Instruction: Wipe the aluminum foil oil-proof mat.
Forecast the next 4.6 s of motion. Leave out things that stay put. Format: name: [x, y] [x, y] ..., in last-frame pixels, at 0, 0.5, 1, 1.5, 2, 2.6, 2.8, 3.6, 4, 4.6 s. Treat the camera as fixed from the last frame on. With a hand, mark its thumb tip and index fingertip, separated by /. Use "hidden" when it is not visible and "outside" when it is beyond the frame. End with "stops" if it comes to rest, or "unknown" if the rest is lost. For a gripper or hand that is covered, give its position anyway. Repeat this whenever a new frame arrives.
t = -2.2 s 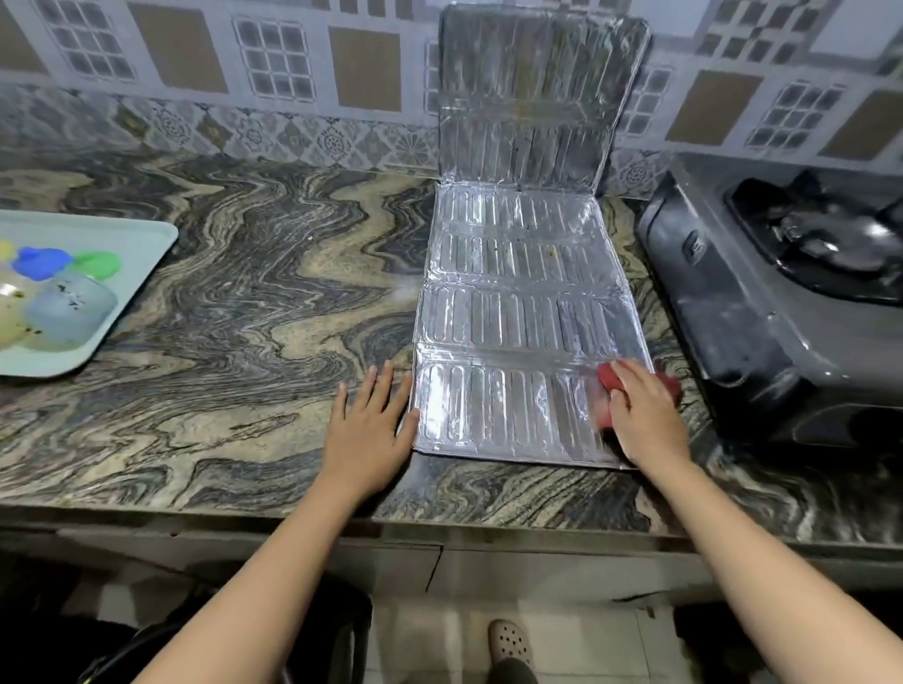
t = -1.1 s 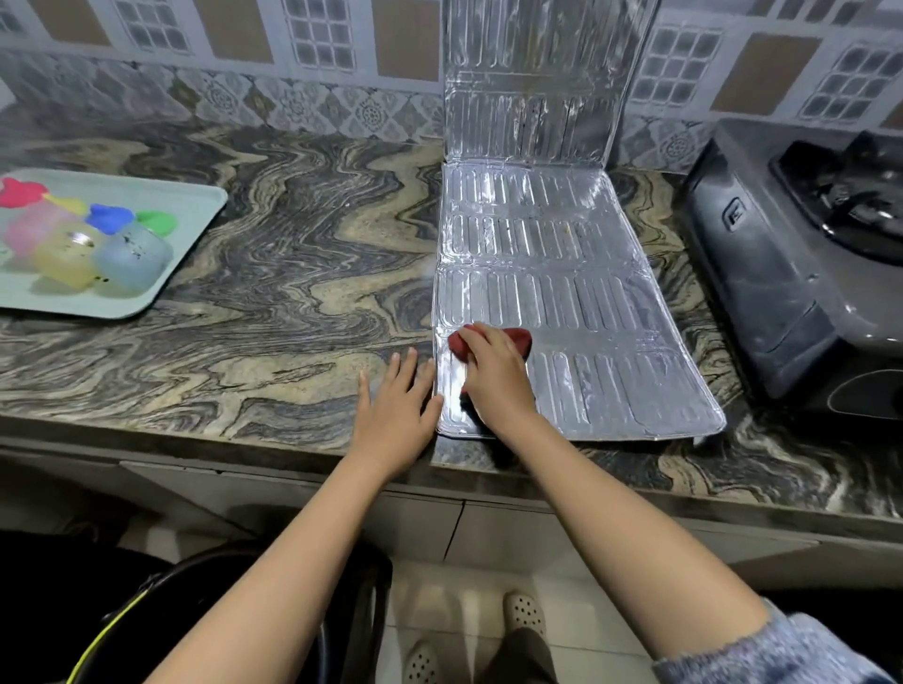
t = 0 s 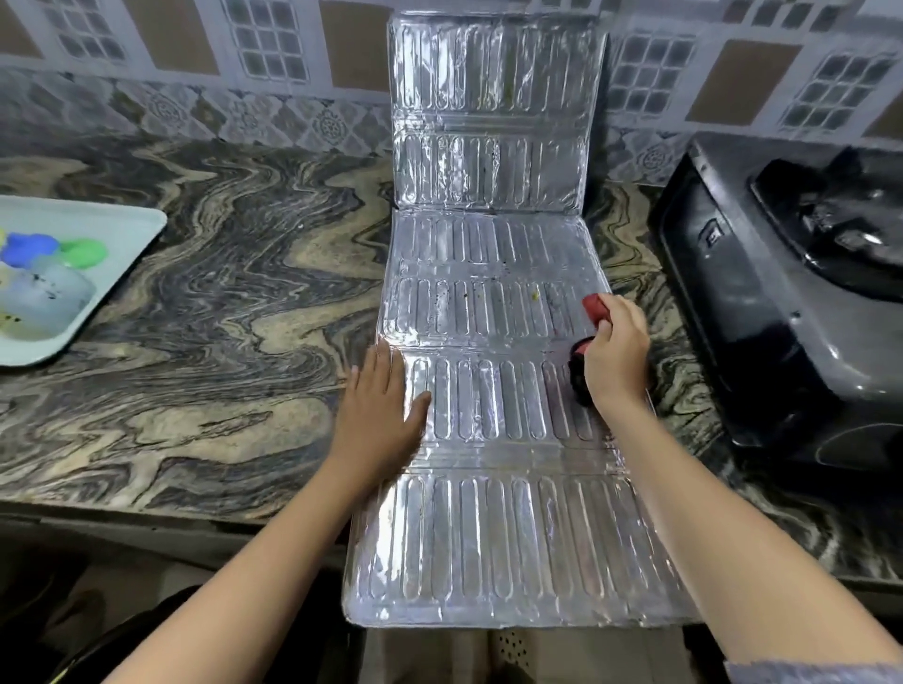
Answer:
silver foil oil-proof mat: [497, 346] [485, 422] [489, 411] [495, 416] [501, 408] stops
red rag with black trim: [588, 346] [587, 383] [608, 444] [608, 482] [556, 467] [397, 461] [373, 460] [408, 396] [536, 407] [594, 378]
left hand: [426, 389]/[394, 346] [401, 491]/[370, 419] [391, 607]/[354, 532] [396, 581]/[333, 467] [387, 572]/[333, 448] [384, 565]/[331, 446] [385, 557]/[330, 448] [386, 555]/[327, 447] [382, 556]/[332, 447] [393, 450]/[355, 384]
right hand: [610, 326]/[602, 298] [612, 367]/[604, 335] [635, 426]/[617, 387] [618, 462]/[618, 424] [556, 451]/[563, 424] [392, 451]/[395, 414] [367, 449]/[368, 413] [407, 384]/[406, 357] [537, 394]/[537, 367] [603, 366]/[606, 345]

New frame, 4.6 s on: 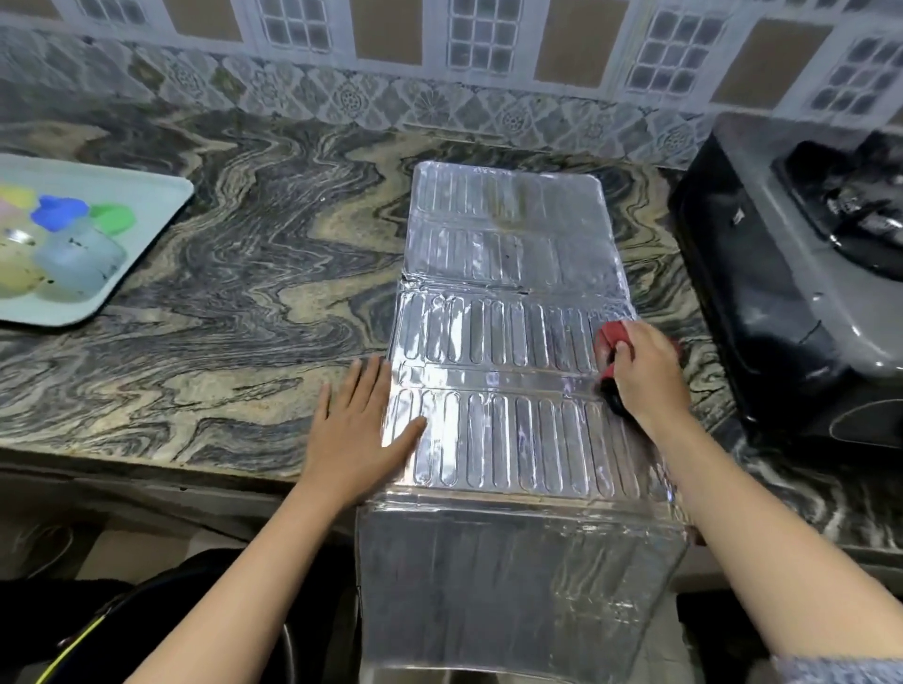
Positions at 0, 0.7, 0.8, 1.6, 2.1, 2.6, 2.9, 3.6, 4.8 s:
red rag with black trim: [612, 355] [419, 305] [407, 301] [576, 295] [596, 283] [579, 253] [523, 252] [424, 242] [574, 236]
left hand: [421, 416]/[383, 353] [423, 413]/[385, 349] [424, 412]/[384, 349] [426, 414]/[386, 351] [446, 374]/[395, 326] [448, 298]/[405, 252] [447, 297]/[402, 250] [445, 298]/[399, 248] [450, 257]/[404, 231]
right hand: [622, 343]/[625, 324] [418, 309]/[410, 284] [408, 307]/[397, 282] [579, 290]/[574, 279] [604, 277]/[602, 269] [583, 249]/[583, 236] [524, 247]/[524, 231] [424, 239]/[415, 222] [576, 232]/[574, 218]

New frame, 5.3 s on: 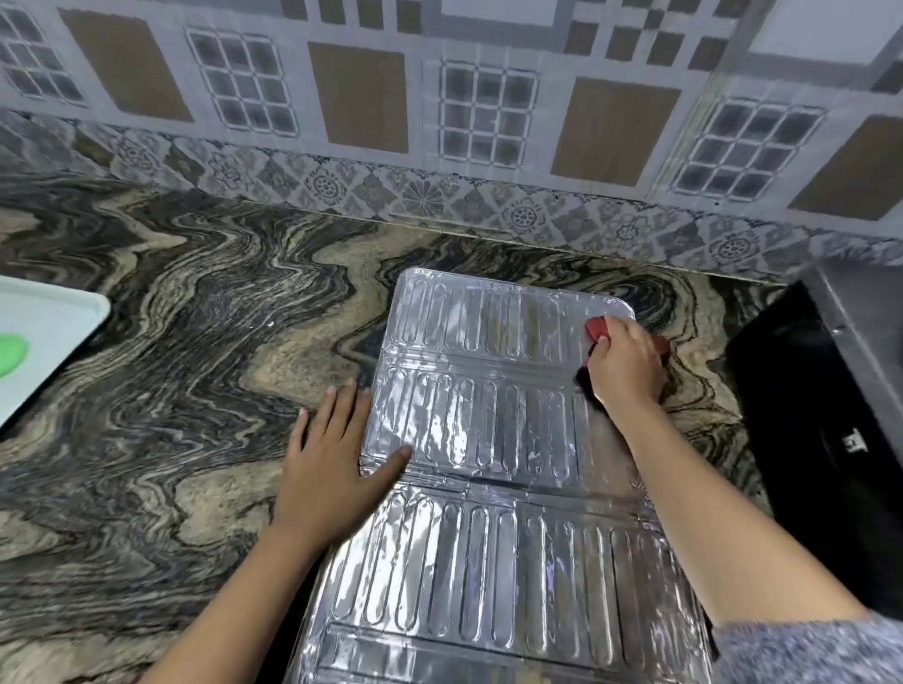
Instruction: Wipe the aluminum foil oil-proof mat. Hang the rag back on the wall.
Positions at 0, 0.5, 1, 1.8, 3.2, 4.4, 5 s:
red rag with black trim: [604, 338] [465, 339] [404, 299] [607, 328] [519, 426] [602, 515] outside
left hand: [406, 444]/[363, 378] [406, 443]/[363, 376] [406, 442]/[363, 372] [409, 443]/[367, 376] [433, 423]/[410, 359] [585, 454]/[602, 437] [859, 494]/outside
right hand: [608, 342]/[610, 321] [465, 338]/[461, 312] [403, 296]/[401, 272] [608, 329]/[617, 307] [526, 384]/[516, 369] [711, 464]/[686, 441] outside

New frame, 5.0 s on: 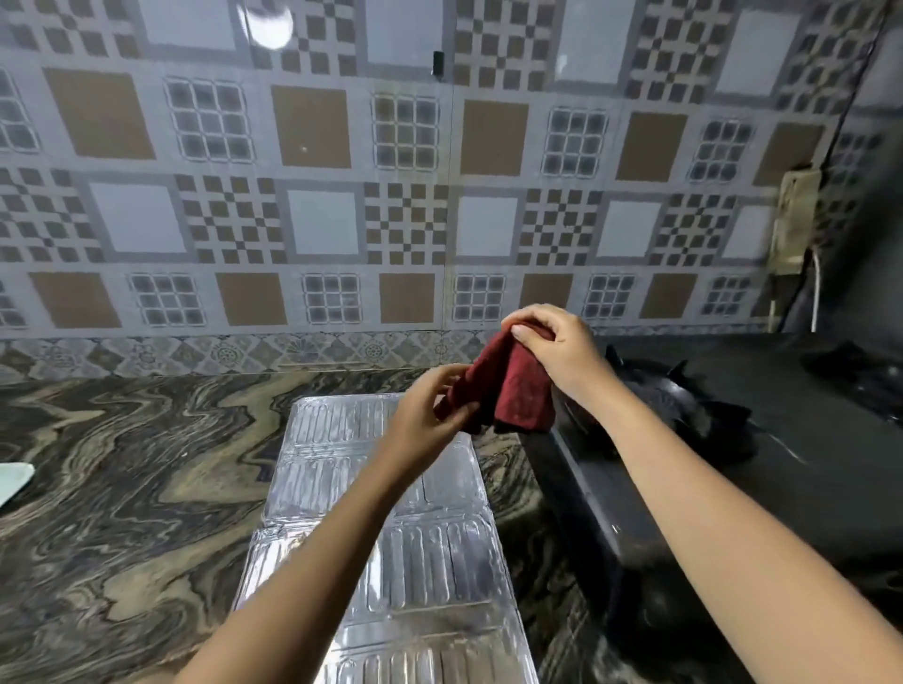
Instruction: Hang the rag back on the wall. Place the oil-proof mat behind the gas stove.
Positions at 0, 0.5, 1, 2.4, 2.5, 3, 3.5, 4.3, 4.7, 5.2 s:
red rag with black trim: [505, 381] [614, 331] [580, 221] [440, 90] [440, 93] [438, 116] [439, 118] [441, 111] stops
left hand: [473, 408]/[475, 374] [565, 332]/[573, 312] [535, 204]/[546, 186] [405, 51]/[413, 38] [410, 56]/[411, 38] [422, 99]/[415, 77] [424, 105]/[419, 88] [419, 94]/[400, 72] [379, 160]/[349, 134] [214, 624]/[153, 651]
right hand: [511, 329]/[498, 328] [631, 276]/[618, 275] [600, 163]/[588, 162] [459, 44]/[454, 42] [456, 48]/[454, 42] [453, 86]/[443, 73] [458, 97]/[449, 81] [463, 89]/[455, 76] [400, 131]/[383, 119] [246, 546]/[212, 534]

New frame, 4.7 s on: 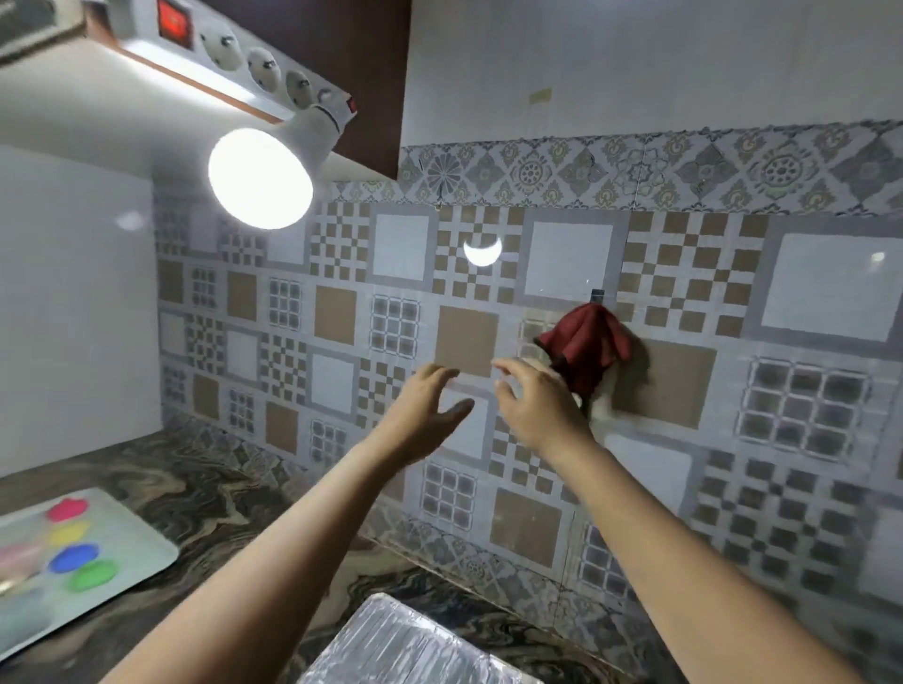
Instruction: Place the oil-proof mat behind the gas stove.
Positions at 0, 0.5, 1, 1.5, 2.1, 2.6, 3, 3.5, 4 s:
silver foil oil-proof mat: [395, 652] [395, 652] [395, 652] outside outside outside [340, 683] [365, 633] [488, 580]
left hand: [467, 402]/[454, 368] outside outside outside outside outside [142, 666]/[165, 623] [224, 555]/[232, 538] [394, 501]/[397, 487]
right hand: [494, 379]/[487, 361] outside outside outside outside [189, 652]/[112, 647] [426, 582]/[397, 562] [489, 528]/[472, 515] [616, 494]/[603, 488]

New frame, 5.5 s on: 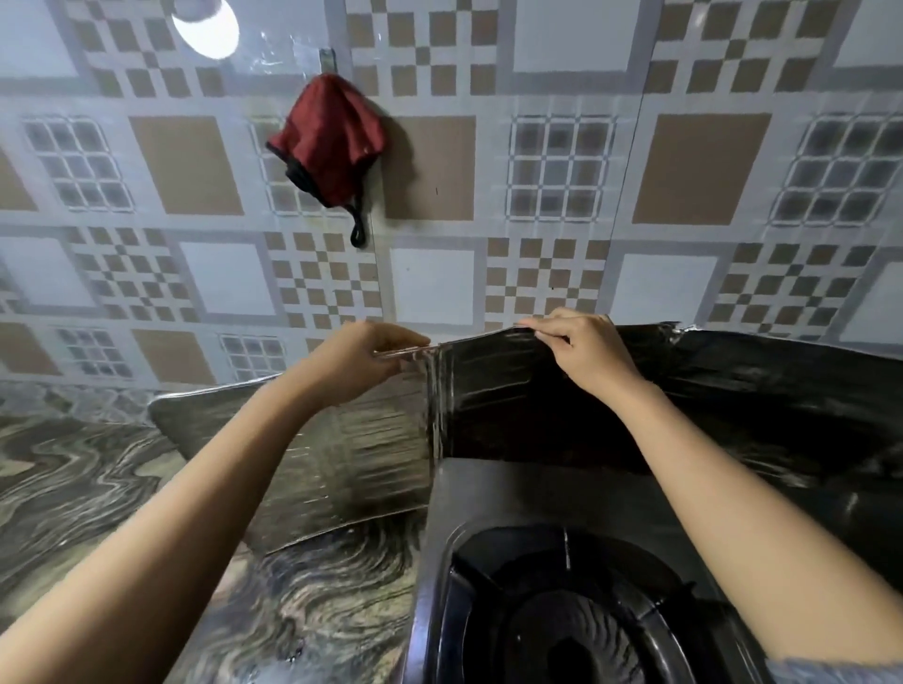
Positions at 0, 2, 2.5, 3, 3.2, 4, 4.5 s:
silver foil oil-proof mat: [543, 409] [545, 388] [542, 390] [535, 382] [534, 380] [536, 379] [511, 382]
right hand: [538, 334]/[519, 318] [511, 296]/[500, 295] [496, 297]/[482, 296] [502, 294]/[493, 291] [503, 293]/[497, 291] [497, 294]/[491, 293] [496, 293]/[491, 292]

